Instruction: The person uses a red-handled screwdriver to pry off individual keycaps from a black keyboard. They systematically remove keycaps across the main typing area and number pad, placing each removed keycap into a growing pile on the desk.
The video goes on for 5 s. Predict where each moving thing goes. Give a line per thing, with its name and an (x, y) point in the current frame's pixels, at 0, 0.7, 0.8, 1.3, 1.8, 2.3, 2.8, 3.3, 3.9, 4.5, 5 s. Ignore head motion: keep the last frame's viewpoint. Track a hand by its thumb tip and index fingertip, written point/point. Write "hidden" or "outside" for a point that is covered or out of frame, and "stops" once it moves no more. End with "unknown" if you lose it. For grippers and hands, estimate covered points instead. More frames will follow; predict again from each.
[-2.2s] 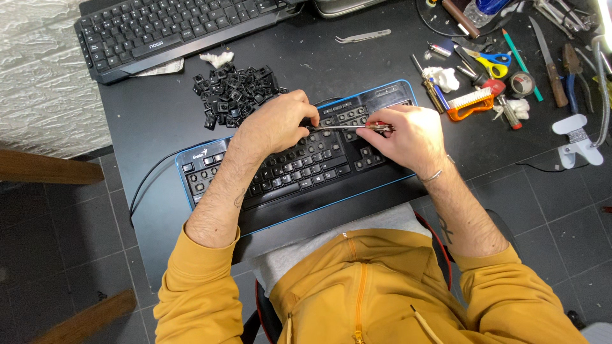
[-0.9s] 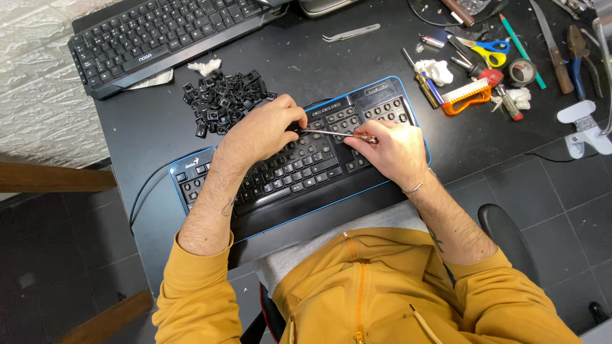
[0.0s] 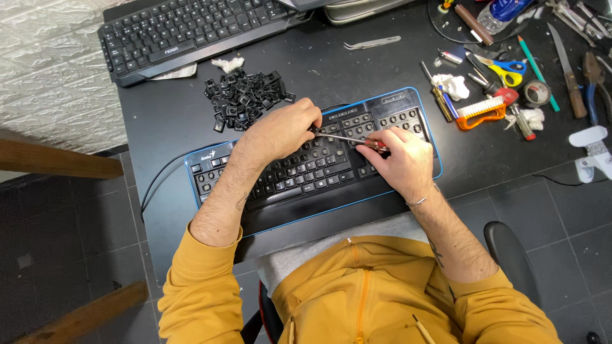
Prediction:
red-handled screwdriver: (354, 140) (358, 144) (358, 144) (348, 139) (344, 133) (343, 132) (340, 134) (339, 132) (342, 130) (343, 131) (335, 134)
left hand: (312, 138)/(313, 128) (245, 98)/(253, 85) (251, 97)/(259, 83) (299, 144)/(306, 134) (298, 146)/(302, 137) (300, 145)/(301, 135) (301, 145)/(302, 134) (301, 146)/(303, 135) (287, 118)/(292, 110) (231, 92)/(254, 80) (280, 148)/(287, 136)
right hand: (360, 143)/(370, 139) (367, 145)/(374, 139) (367, 145)/(373, 138) (364, 142)/(366, 135) (354, 130)/(357, 128) (351, 129)/(353, 127) (347, 131)/(350, 128) (349, 130)/(352, 125) (352, 129)/(354, 123) (350, 130)/(357, 125) (347, 132)/(352, 127)

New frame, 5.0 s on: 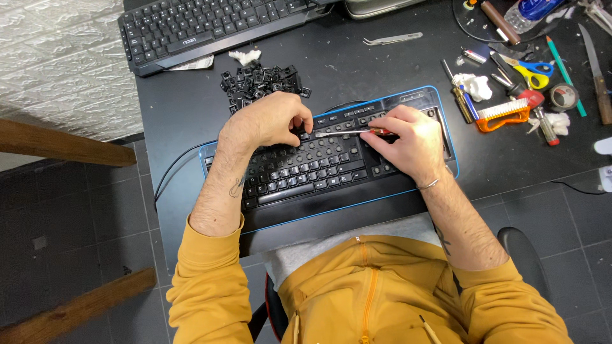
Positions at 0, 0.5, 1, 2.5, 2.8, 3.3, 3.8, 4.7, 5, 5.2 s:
red-handled screwdriver: (354, 132) (341, 142) (330, 143) (319, 155) (321, 161) (321, 163) (322, 170) (333, 176) stops
left hand: (297, 144)/(306, 132) (299, 141)/(303, 135) (296, 140)/(301, 132) (292, 144)/(303, 133) (294, 144)/(304, 134) (295, 144)/(305, 133) (296, 145)/(302, 138) (298, 141)/(308, 133) (282, 111)/(289, 110) (254, 89)/(268, 95)
right hand: (366, 130)/(372, 126) (352, 142)/(357, 138) (339, 140)/(344, 139) (337, 169)/(327, 164) (338, 184)/(326, 168) (337, 190)/(323, 170) (341, 192)/(328, 176) (350, 197)/(341, 184) stops

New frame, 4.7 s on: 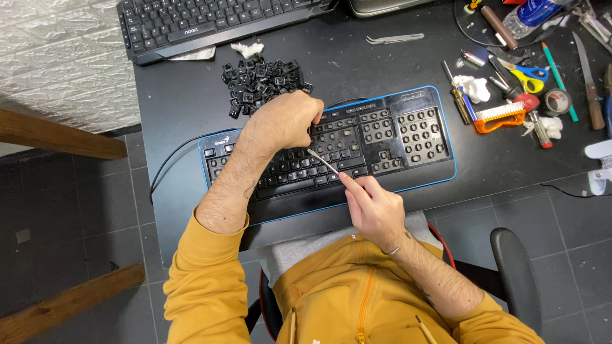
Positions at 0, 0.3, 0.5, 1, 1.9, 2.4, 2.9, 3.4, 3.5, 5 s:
red-handled screwdriver: (334, 170) (335, 172) (335, 172) (332, 178) (355, 172) (348, 150) (350, 140) (353, 129) stops
black keyboard with blue trim: (327, 159) (327, 159) (327, 159) (327, 159) (342, 156) (335, 154) stops
left hand: (300, 135)/(310, 127) (285, 104)/(292, 103) (256, 81)/(270, 87) (236, 84)/(262, 76) (303, 141)/(309, 115) (302, 134)/(310, 129) stops
right hand: (350, 191)/(342, 178) (352, 192)/(344, 179) (352, 190)/(345, 176) (345, 191)/(343, 179) (348, 196)/(361, 167) (360, 161)/(363, 154) (364, 148)/(363, 139) (363, 137)/(361, 125) (365, 139)/(361, 126) (365, 142)/(361, 129)

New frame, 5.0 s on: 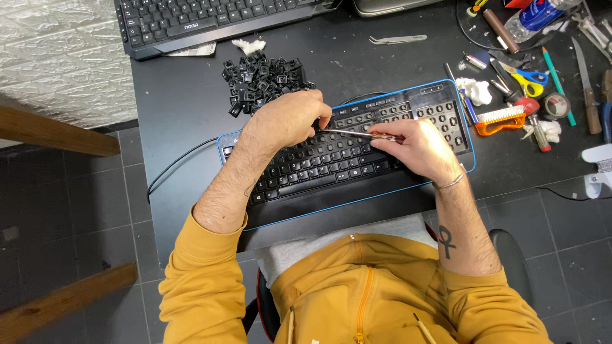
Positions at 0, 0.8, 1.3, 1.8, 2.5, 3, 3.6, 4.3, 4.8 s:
red-handled screwdriver: (361, 135) (361, 137) (359, 137) (352, 142) (370, 165) (370, 165) (369, 162) (354, 143) (349, 141)
black keycap: (318, 126) (318, 126) (316, 125) (315, 125) (277, 76) hidden hidden hidden hidden
left hand: (311, 137)/(317, 130) (312, 137)/(316, 130) (312, 137)/(316, 130) (309, 136)/(315, 129) (264, 77)/(283, 75) (260, 82)/(270, 77) (284, 96)/(290, 91) (300, 140)/(312, 132) (301, 142)/(311, 132)
right hand: (374, 144)/(370, 131) (373, 145)/(372, 133) (372, 146)/(372, 134) (365, 153)/(363, 143) (383, 174)/(384, 165) (381, 175)/(381, 166) (381, 173)/(382, 163) (368, 149)/(369, 142) (365, 148)/(364, 143)

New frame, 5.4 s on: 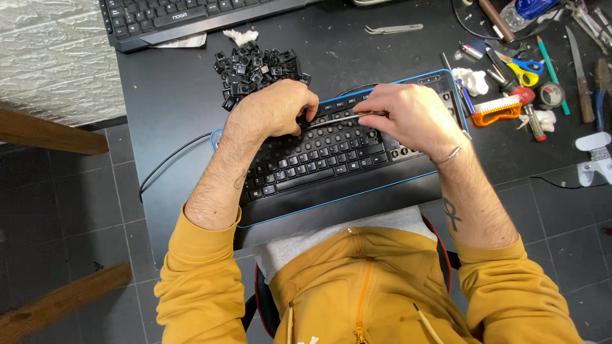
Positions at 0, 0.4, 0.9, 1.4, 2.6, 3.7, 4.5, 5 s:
red-handled screwdriver: (346, 118) (348, 122) (346, 130) (347, 130) (377, 156) (379, 154) (368, 156) (339, 141)
left hand: (297, 134)/(307, 121) (298, 135)/(308, 124) (298, 134)/(307, 124) (294, 134)/(306, 122) (254, 66)/(266, 68) (274, 93)/(285, 90) (292, 139)/(300, 126) (294, 139)/(297, 135)
right hand: (360, 118)/(357, 113) (362, 128)/(359, 120) (359, 136)/(356, 128) (359, 135)/(357, 126) (388, 168)/(392, 161) (387, 166)/(390, 158) (384, 166)/(387, 160) (361, 147)/(357, 141)

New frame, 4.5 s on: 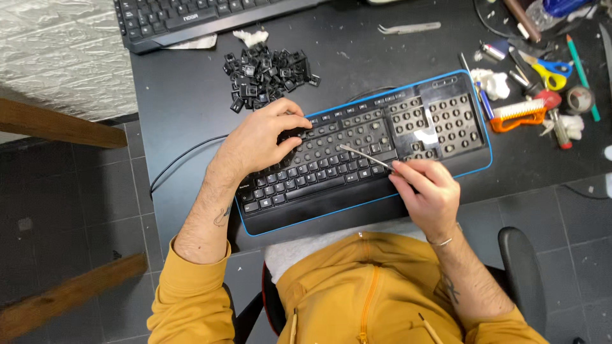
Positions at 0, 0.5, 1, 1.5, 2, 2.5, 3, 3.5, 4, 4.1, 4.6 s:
red-handled screwdriver: (376, 161) (346, 145) (343, 136) (341, 136) (340, 141) (341, 142) (342, 143) (350, 145) stops
black keycap: (300, 133) (300, 135) (305, 135) (303, 135) (301, 136) (301, 135) (302, 135) (273, 110) (245, 86) (247, 86) hidden
left hand: (298, 141)/(306, 128) (300, 141)/(303, 137) (300, 137)/(306, 135) (299, 141)/(308, 136) (300, 141)/(308, 136) (299, 141)/(309, 135) (300, 141)/(307, 135) (285, 109)/(286, 93) (247, 92)/(240, 84) (248, 94)/(245, 85) (240, 87)/(250, 79)
right hand: (392, 171)/(396, 165) (368, 151)/(364, 145) (365, 136)/(361, 135) (359, 138)/(357, 136) (360, 148)/(356, 145) (360, 148)/(357, 145) (360, 149)/(357, 145) (364, 149)/(361, 145) stops

